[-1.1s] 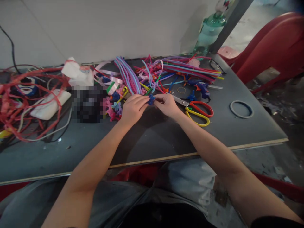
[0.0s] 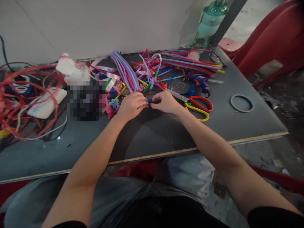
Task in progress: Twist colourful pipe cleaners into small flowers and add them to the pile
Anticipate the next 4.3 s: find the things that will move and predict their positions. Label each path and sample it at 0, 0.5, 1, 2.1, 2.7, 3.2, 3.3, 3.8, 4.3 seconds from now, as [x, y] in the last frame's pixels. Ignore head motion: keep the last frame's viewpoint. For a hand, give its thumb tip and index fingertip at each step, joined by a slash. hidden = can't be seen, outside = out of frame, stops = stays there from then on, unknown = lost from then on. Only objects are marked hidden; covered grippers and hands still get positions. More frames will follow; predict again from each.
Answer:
blue pipe cleaner flower: [150, 101] [149, 101] [149, 94] [148, 95] [147, 98] [147, 99] [147, 99] [148, 98] [146, 100]
left hand: [150, 104]/[150, 106] [149, 103]/[146, 105] [147, 95]/[145, 94] [143, 94]/[142, 95] [146, 95]/[145, 94] [147, 98]/[146, 97] [146, 97]/[145, 97] [146, 97]/[146, 101] [145, 93]/[146, 97]
right hand: [151, 105]/[153, 107] [152, 105]/[152, 105] [148, 96]/[151, 99] [146, 98]/[151, 102] [147, 100]/[150, 103] [145, 101]/[148, 105] [145, 100]/[150, 106] [142, 100]/[150, 106] [144, 100]/[151, 104]

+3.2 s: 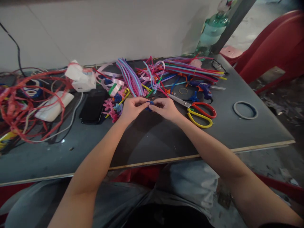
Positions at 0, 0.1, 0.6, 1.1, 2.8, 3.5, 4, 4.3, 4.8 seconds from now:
blue pipe cleaner flower: [151, 104] [151, 104] [152, 103] [150, 105] [152, 98] [151, 101] [154, 98] [153, 98] [154, 101]
left hand: [151, 103]/[150, 102] [150, 103]/[149, 102] [150, 102]/[150, 106] [149, 99]/[149, 102] [152, 103]/[148, 98] [149, 103]/[148, 111] [151, 104]/[150, 101] [150, 103]/[151, 102] [149, 105]/[152, 106]

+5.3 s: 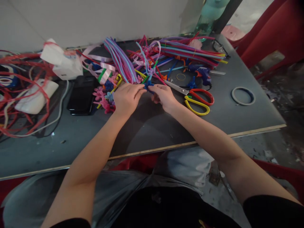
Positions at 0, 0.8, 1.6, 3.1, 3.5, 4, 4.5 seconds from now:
right hand: [146, 86]/[151, 93] [148, 94]/[146, 91] [142, 93]/[144, 90] [145, 86]/[148, 97] stops

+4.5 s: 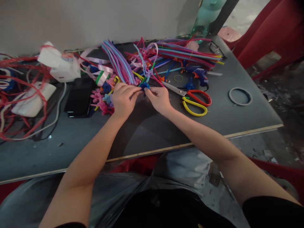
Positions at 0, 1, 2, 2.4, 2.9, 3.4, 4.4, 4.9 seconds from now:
left hand: [142, 92]/[142, 89] [144, 91]/[142, 91] [141, 87]/[141, 95] [144, 91]/[142, 100] [139, 89]/[139, 95] [139, 90]/[140, 94] stops
right hand: [143, 87]/[146, 99] [139, 86]/[144, 100] [142, 91]/[142, 89] [144, 91]/[141, 94] [141, 90]/[141, 91] [139, 89]/[142, 94] [145, 91]/[146, 94] [140, 92]/[138, 88]

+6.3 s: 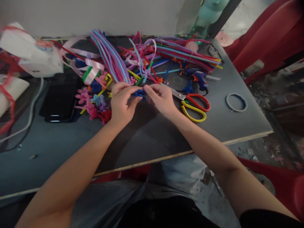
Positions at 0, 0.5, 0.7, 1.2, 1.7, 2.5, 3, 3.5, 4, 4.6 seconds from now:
blue pipe cleaner flower: [140, 93] [142, 91] [143, 90] [143, 90] [141, 91] [140, 91] [142, 90] [140, 92] [137, 87] [138, 88]
left hand: [141, 96]/[140, 88] [138, 95]/[136, 90] [143, 98]/[138, 97] [145, 98]/[140, 98] [142, 96]/[139, 98] [137, 93]/[137, 95] [135, 92]/[138, 86] [134, 92]/[135, 92] [134, 92]/[136, 94] [135, 93]/[133, 93]
right hand: [142, 84]/[140, 94] [138, 89]/[138, 89] [140, 87]/[139, 87] [141, 90]/[140, 87] [139, 91]/[139, 90] [139, 91]/[138, 91] [137, 89]/[137, 90] [135, 87]/[138, 91] [143, 81]/[139, 87] [139, 87]/[139, 89]

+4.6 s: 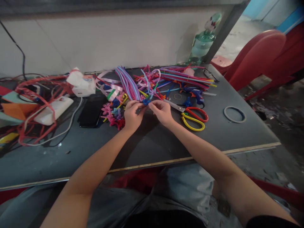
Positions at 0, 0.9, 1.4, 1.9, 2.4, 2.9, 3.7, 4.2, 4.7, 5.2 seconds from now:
right hand: [148, 102]/[148, 104] [149, 106]/[152, 112] [148, 102]/[150, 107] [147, 103]/[151, 108] [149, 102]/[150, 107] [149, 107]/[145, 106] [146, 106]/[149, 110] [146, 104]/[148, 107] [147, 106]/[146, 103] [148, 105]/[145, 104]

